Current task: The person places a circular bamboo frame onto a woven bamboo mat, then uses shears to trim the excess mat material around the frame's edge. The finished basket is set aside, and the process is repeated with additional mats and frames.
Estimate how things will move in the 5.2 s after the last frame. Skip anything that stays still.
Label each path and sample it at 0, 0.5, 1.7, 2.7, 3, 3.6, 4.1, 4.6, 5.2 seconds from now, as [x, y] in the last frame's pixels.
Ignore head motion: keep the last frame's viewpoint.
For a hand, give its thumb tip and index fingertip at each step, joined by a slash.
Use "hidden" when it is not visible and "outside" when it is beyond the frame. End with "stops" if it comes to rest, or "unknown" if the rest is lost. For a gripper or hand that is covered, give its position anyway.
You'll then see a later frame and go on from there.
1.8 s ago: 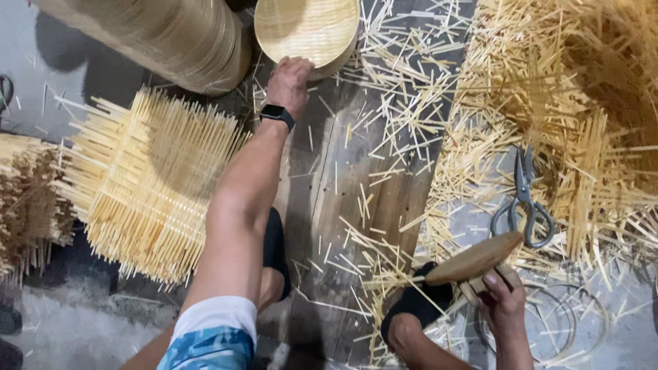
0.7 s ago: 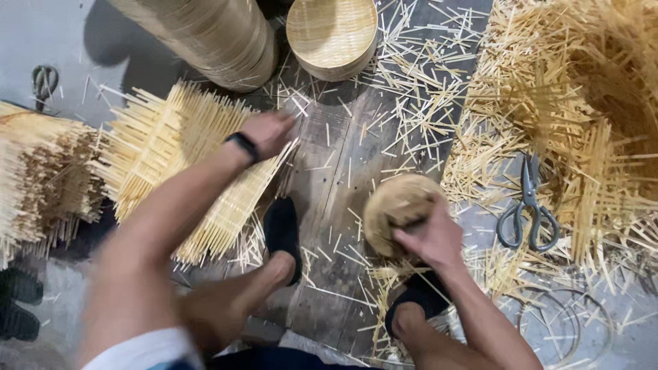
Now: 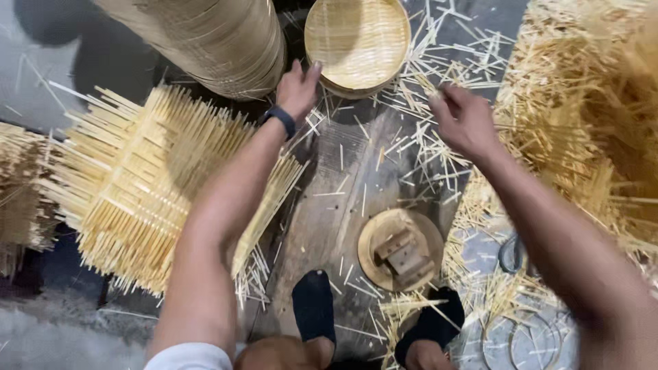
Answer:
round wooden mold with handle: [400, 250] [400, 250] [433, 284] [504, 351] hidden hidden hidden hidden hidden
round woven bamboo basket: [357, 41] [357, 42] [445, 126] stops
woven bamboo mat: [164, 185] [164, 185] [256, 170] [458, 241] [414, 233] [422, 227] [418, 217] [423, 227] [416, 217]
left hand: [321, 65]/[300, 67] [323, 64]/[317, 72] [191, 335]/[191, 308] [445, 319]/[484, 313] [393, 300]/[421, 291] [387, 239]/[379, 216] [393, 239]/[385, 216] [401, 279]/[429, 242] [399, 292]/[427, 254]
right hand: [432, 100]/[439, 86] [394, 66]/[398, 58] [413, 304]/[452, 258] [488, 274]/[469, 262] [489, 271]/[474, 260] [483, 276]/[484, 260] [456, 267]/[479, 257] [458, 275]/[482, 264] outside

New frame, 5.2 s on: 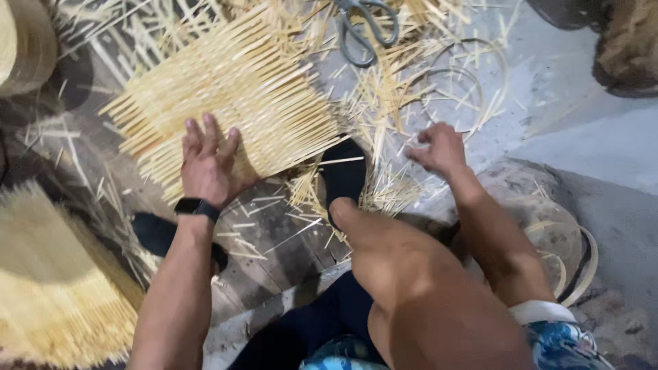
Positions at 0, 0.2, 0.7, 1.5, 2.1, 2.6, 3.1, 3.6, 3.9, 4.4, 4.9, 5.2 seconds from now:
woven bamboo mat: [224, 108] [225, 111] [228, 106] [235, 110] [235, 110] [235, 110] [235, 110] [235, 110] [235, 110] [235, 110] [234, 100] [238, 124]
thin bamboo hoop: [442, 106] [442, 106] [500, 42] [206, 122] [182, 114] [218, 122] [219, 112] [227, 116] [226, 113] [225, 119] [223, 112] [226, 122]
left hand: [253, 182]/[237, 134] [244, 173]/[232, 125] [246, 179]/[232, 128] [46, 150]/[101, 143] [53, 162]/[92, 178] [165, 157]/[153, 147] [169, 148]/[160, 139] [176, 151]/[165, 142] [173, 150]/[164, 137] [159, 133]/[150, 131] [167, 77]/[168, 74] [165, 71]/[168, 70]
right hand: [412, 152]/[424, 143] [408, 154]/[410, 151] [514, 117]/[515, 114] [269, 221]/[262, 203] [248, 83]/[238, 84] [255, 97]/[258, 86] [256, 87]/[260, 79] [265, 88]/[268, 80] [268, 91]/[270, 84] [249, 108]/[261, 84] [227, 184]/[198, 150] [184, 68]/[177, 60]

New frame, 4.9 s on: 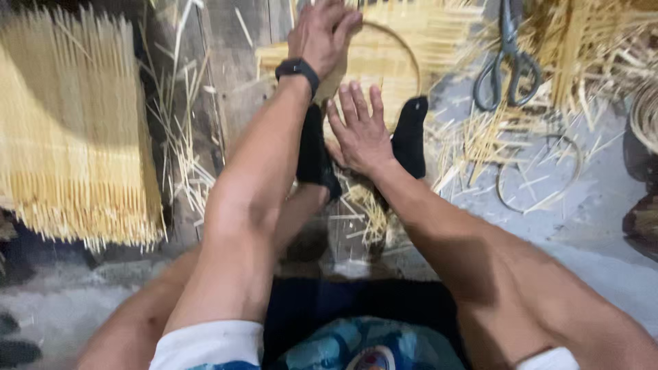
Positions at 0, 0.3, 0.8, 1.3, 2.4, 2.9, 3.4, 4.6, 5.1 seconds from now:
round wooden mold with handle: hidden hidden hidden hidden [389, 76] [335, 98] [353, 93] [361, 102] [367, 105]
woven bamboo mat: [372, 70] [363, 93] [354, 90] [353, 94] [379, 57] [329, 94] [343, 96] [350, 106] [353, 109]
thin bamboo hoop: [368, 77] [367, 86] [357, 85] [356, 90] [389, 69] [335, 98] [348, 93] [357, 102] [361, 105]
large metal shears: [508, 56] [508, 56] [508, 56] [508, 56] [508, 56] [494, 65] [473, 133] [431, 104] [426, 95]
left hand: [356, 18]/[353, 14] [358, 11]/[356, 11] [359, 12]/[344, 32] [350, 10]/[339, 12] [387, 52]/[392, 13] [319, 128]/[298, 104] [353, 124]/[338, 61] [382, 124]/[363, 76] [376, 141]/[378, 95]
right hand: [330, 142]/[332, 98] [387, 23]/[386, 11] [396, 21]/[401, 35] [375, 5]/[377, 21] [583, 133]/[587, 130] [480, 105]/[507, 89] [453, 149]/[467, 148] [433, 119]/[451, 114] [430, 109]/[456, 101]

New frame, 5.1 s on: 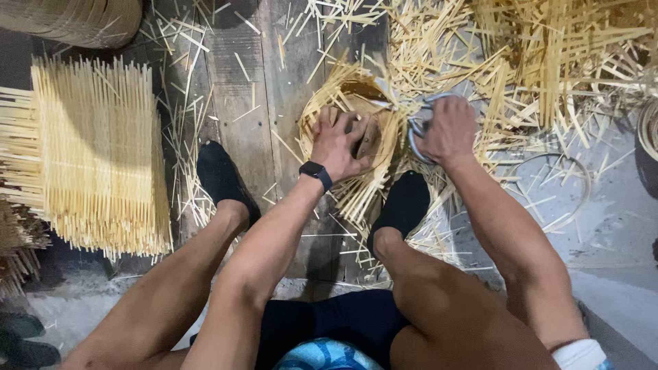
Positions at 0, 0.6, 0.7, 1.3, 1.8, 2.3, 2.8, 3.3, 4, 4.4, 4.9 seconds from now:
round wooden mold with handle: [355, 128] [345, 123] [343, 124] [348, 126] [345, 132] [344, 136] [344, 137] [341, 134] [347, 140] [347, 142] [348, 151]
woven bamboo mat: [350, 132] [340, 125] [337, 125] [342, 125] [343, 131] [343, 135] [343, 136] [340, 135] [345, 139] [346, 142] [348, 146]
thin bamboo hoop: [350, 128] [343, 123] [341, 123] [345, 125] [343, 131] [343, 135] [343, 136] [340, 135] [345, 139] [346, 142] [348, 146]
large metal shears: [413, 115] [417, 107] [415, 109] [404, 107] [412, 115] [400, 107] [402, 117] [401, 110] [402, 115] [405, 110] [483, 72]
left hand: [365, 160]/[364, 118] [366, 145]/[340, 98] [369, 137]/[306, 103] [365, 152]/[335, 94] [347, 170]/[360, 110] [375, 145]/[335, 113] [359, 169]/[351, 120] [369, 155]/[334, 104] [359, 177]/[366, 120] [346, 183]/[374, 133] [347, 102]/[338, 98]
right hand: [421, 128]/[446, 118] [428, 120]/[445, 109] [425, 124]/[448, 110] [423, 123]/[439, 114] [414, 130]/[441, 126] [412, 124]/[430, 109] [414, 119]/[429, 118] [414, 130]/[424, 111] [413, 131]/[434, 116] [422, 125]/[433, 124] [427, 122]/[444, 114]

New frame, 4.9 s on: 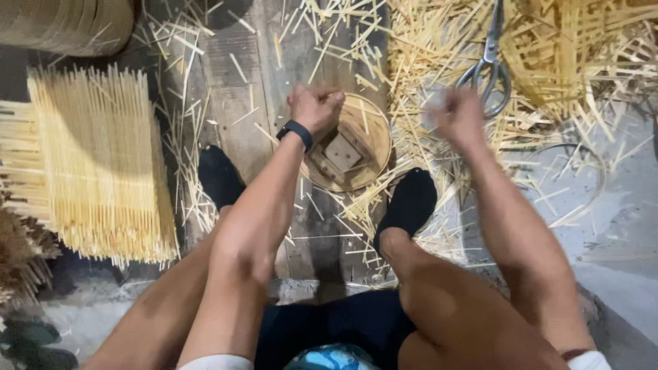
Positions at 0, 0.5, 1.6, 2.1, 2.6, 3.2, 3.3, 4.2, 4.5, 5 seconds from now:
round wooden mold with handle: [344, 147] [349, 149] [343, 130] [364, 131] [366, 123] [449, 115] [457, 120] [461, 133] [464, 130] [368, 114]
woven bamboo mat: [344, 142] [348, 146] [344, 129] [358, 112] [364, 100] [320, 106] [319, 101] outside outside outside
thin bamboo hoop: [344, 142] [348, 146] [344, 129] [358, 115] [364, 102] [320, 106] [319, 101] outside outside outside
left hand: [341, 96]/[332, 92] [353, 93]/[344, 89] [326, 169]/[329, 164] [324, 156]/[315, 130] [331, 122]/[337, 99] [266, 72]/[265, 75] [299, 87]/[275, 72] outside outside [317, 94]/[324, 90]
right hand: [426, 114]/[445, 104] [387, 131]/[393, 136] [382, 151]/[380, 157] [359, 157]/[400, 111] [354, 142]/[383, 106] [433, 130]/[482, 96] [432, 133]/[482, 95] [441, 142]/[486, 111] [443, 143]/[487, 109] [414, 99]/[394, 89]

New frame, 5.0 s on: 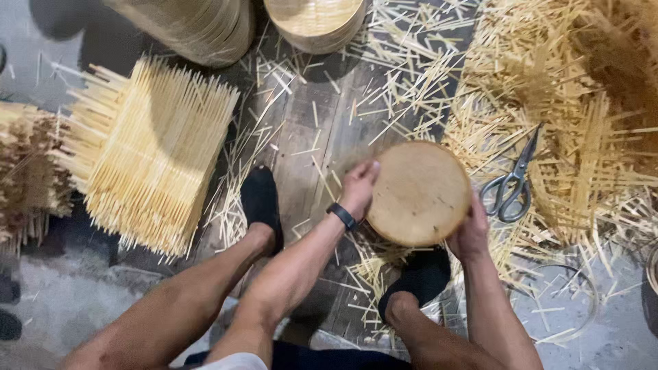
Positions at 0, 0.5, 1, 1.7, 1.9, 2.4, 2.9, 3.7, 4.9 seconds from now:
round wooden mold with handle: [417, 193] [388, 178] [388, 178] hidden hidden hidden hidden hidden hidden
woven bamboo mat: [159, 154] [153, 140] [124, 135] [395, 185] [394, 184] [395, 178] [399, 173] [385, 191] [385, 191]
thin bamboo hoop: [555, 303] [555, 303] [555, 303] [555, 303] [555, 303] [555, 303] [584, 295] outside [380, 204]
left hand: [378, 163]/[381, 161] [215, 142]/[185, 119] [172, 141]/[170, 142] [366, 247]/[385, 227] [363, 212]/[364, 172] [371, 207]/[401, 193] [368, 227]/[398, 196] [449, 215]/[468, 222] [337, 173]/[337, 165]
right hand: [467, 195]/[448, 181] [434, 208]/[420, 214] [442, 210]/[429, 214] [435, 205]/[442, 191] [433, 203]/[438, 197] [442, 199]/[446, 197] [517, 299]/[533, 303] outside/[581, 365] [433, 199]/[439, 192]

